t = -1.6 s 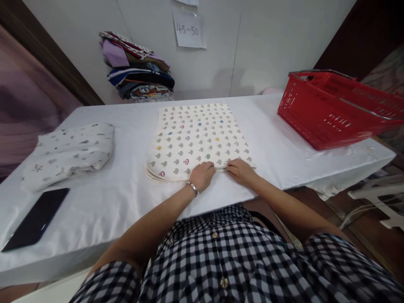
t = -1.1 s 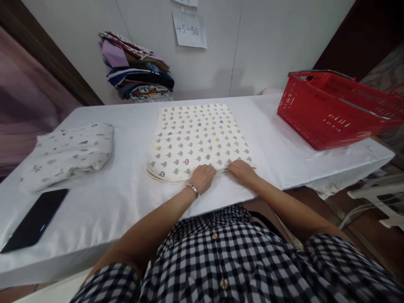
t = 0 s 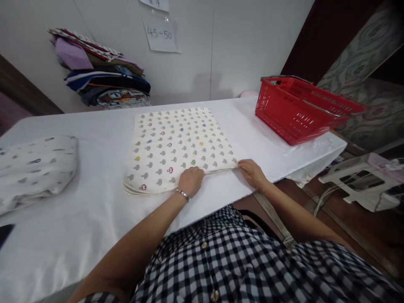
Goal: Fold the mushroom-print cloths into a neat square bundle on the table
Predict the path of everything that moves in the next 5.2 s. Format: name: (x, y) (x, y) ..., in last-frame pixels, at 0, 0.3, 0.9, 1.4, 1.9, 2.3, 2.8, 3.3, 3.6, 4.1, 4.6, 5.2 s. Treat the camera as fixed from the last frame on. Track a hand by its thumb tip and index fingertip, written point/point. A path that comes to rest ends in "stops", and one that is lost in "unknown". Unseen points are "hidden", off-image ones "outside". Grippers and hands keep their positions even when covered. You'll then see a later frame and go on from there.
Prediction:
left hand: (203, 174)/(201, 176) (204, 174)/(201, 176) (204, 174)/(202, 176) (204, 175)/(202, 176) (205, 177)/(203, 177) (205, 177)/(203, 177) (205, 178)/(203, 179) (203, 178)/(203, 180) (198, 182)/(197, 182) (185, 186)/(185, 186) (177, 191)/(178, 189) (130, 201)/(133, 193)
right hand: (241, 169)/(236, 167) (240, 169)/(238, 167) (239, 165)/(236, 162) (240, 165)/(236, 162) (241, 166)/(236, 160) (236, 167)/(234, 168) (237, 170)/(233, 170) (229, 172)/(225, 171) (222, 173)/(218, 173) (205, 179)/(202, 180) (203, 181)/(200, 182) (170, 194)/(170, 196)

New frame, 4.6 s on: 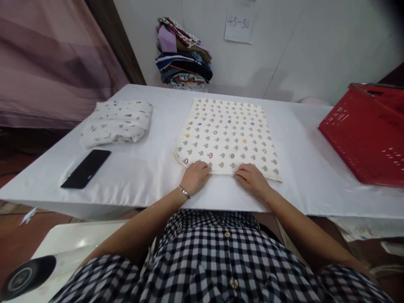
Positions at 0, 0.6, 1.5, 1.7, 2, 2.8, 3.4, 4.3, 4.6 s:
left hand: (210, 174)/(212, 173) (174, 166)/(178, 161) (175, 163)/(175, 166) (175, 164)/(175, 166) (174, 165)/(176, 167) (174, 164)/(176, 166) (173, 164)/(176, 166) (177, 164)/(177, 165) (172, 164)/(174, 166)
right hand: (237, 175)/(233, 176) (204, 174)/(203, 176) (180, 163)/(181, 166) (181, 162)/(181, 166) (181, 165)/(182, 168) (180, 167)/(181, 168) (184, 164)/(183, 167) stops

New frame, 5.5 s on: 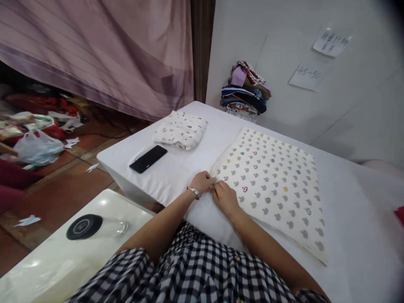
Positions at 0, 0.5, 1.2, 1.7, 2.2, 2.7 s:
left hand: (216, 180)/(211, 181) (211, 179)/(208, 176) (223, 168)/(219, 165) (242, 158)/(238, 149) (243, 151)/(239, 143) (246, 141)/(242, 134)
right hand: (213, 189)/(213, 190) (241, 211)/(235, 209) (274, 213)/(267, 209) (246, 202)/(243, 187) (243, 204)/(242, 187) (240, 203)/(242, 188)

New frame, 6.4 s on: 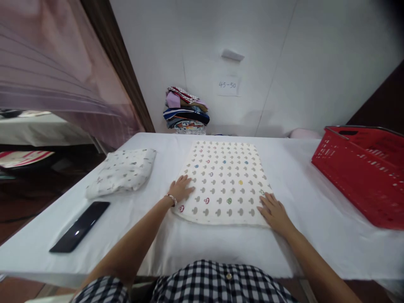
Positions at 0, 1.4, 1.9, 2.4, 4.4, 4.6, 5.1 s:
left hand: (192, 189)/(191, 180) (172, 205)/(170, 192) unknown

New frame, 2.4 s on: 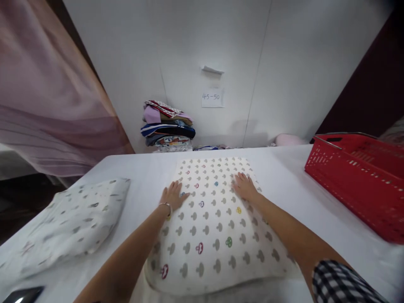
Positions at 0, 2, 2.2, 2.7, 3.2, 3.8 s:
left hand: (189, 193)/(182, 184) (190, 167)/(185, 162) (190, 184)/(188, 176) (170, 244)/(171, 227) (154, 302)/(166, 279) (153, 288)/(169, 273)
right hand: (234, 185)/(235, 177) (247, 166)/(252, 163) (259, 191)/(264, 184) (288, 243)/(284, 224) (306, 283)/(290, 255) (301, 276)/(289, 264)

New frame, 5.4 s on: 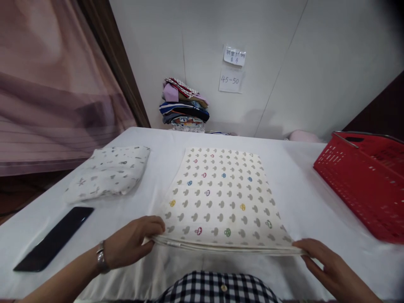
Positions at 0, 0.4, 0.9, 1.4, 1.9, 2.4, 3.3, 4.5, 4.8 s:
cream mushroom-print cloth: (223, 196) (223, 200) (227, 179) (224, 174) (222, 174) (223, 175) (222, 169) (248, 184) (247, 184)
left hand: (151, 239)/(159, 242) (148, 251)/(159, 251) (183, 150)/(183, 150) (191, 148)/(191, 148) (191, 148)/(190, 147) (189, 151)/(184, 149) (186, 163)/(179, 163) (200, 179)/(199, 173) (194, 180)/(194, 176)
right hand: (305, 258)/(293, 246) (297, 262)/(285, 251) (277, 168)/(273, 166) (253, 152)/(253, 150) (251, 150)/(250, 150) (252, 152)/(252, 153) (259, 176)/(264, 172) (208, 191)/(208, 181) (206, 201)/(204, 191)

